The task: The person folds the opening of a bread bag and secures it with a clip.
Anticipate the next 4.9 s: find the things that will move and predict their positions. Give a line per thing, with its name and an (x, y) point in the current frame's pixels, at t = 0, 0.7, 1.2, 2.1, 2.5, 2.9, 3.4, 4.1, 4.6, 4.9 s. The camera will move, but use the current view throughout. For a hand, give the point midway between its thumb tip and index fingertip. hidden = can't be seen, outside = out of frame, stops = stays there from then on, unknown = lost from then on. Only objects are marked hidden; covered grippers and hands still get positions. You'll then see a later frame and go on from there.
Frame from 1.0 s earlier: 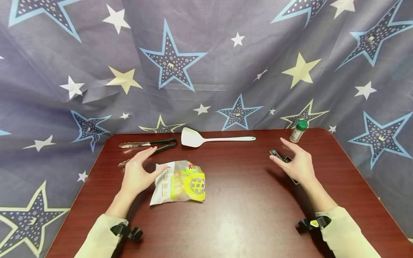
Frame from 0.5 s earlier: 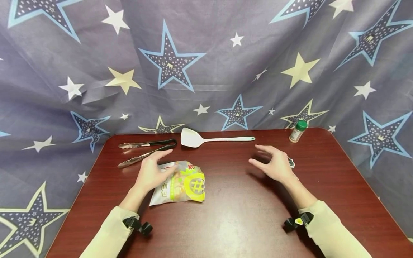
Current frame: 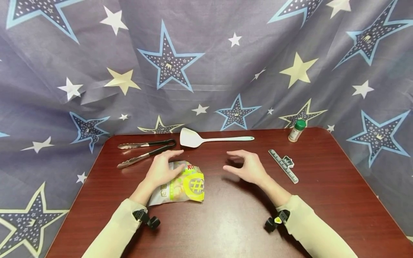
left hand: (180, 157) (184, 163) (184, 165) (180, 162) (181, 164) (180, 169) (180, 168) (178, 168) (179, 167) (175, 166)
right hand: (221, 160) (193, 169) (192, 171) (190, 174) (190, 170) (186, 170) (183, 169) (191, 173) stops

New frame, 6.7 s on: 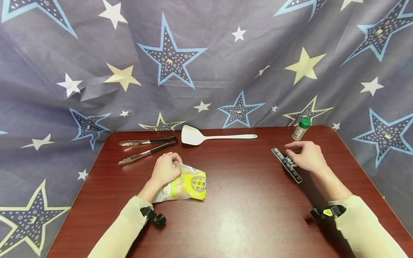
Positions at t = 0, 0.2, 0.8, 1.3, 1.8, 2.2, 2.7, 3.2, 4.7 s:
piano-key patterned clip: (287, 165) (288, 165) (289, 165) (288, 161) (280, 152) (265, 153) (252, 156) (240, 157) (219, 175)
right hand: (281, 149) (284, 152) (288, 161) (286, 156) (274, 145) (259, 146) (245, 149) (232, 151) (213, 166)

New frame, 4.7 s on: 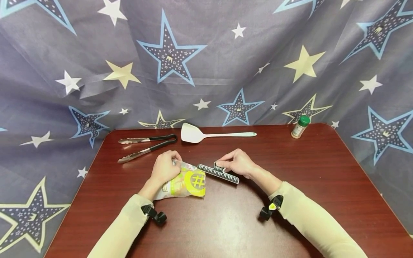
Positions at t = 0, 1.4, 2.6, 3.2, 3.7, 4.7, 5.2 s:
piano-key patterned clip: (219, 173) (212, 175) (210, 174) (207, 173) (204, 171) (198, 168) (193, 166)
left hand: (176, 162) (175, 164) (179, 180) stops
right hand: (212, 164) (206, 167) (205, 167) (202, 165) (199, 164) (193, 161) (189, 159)

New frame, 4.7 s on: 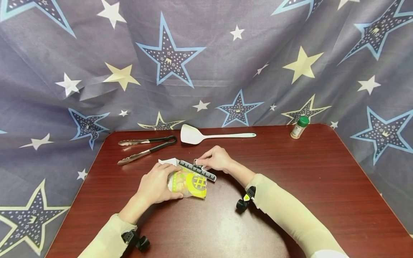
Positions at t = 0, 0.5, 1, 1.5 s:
piano-key patterned clip: (197, 169) (193, 167) stops

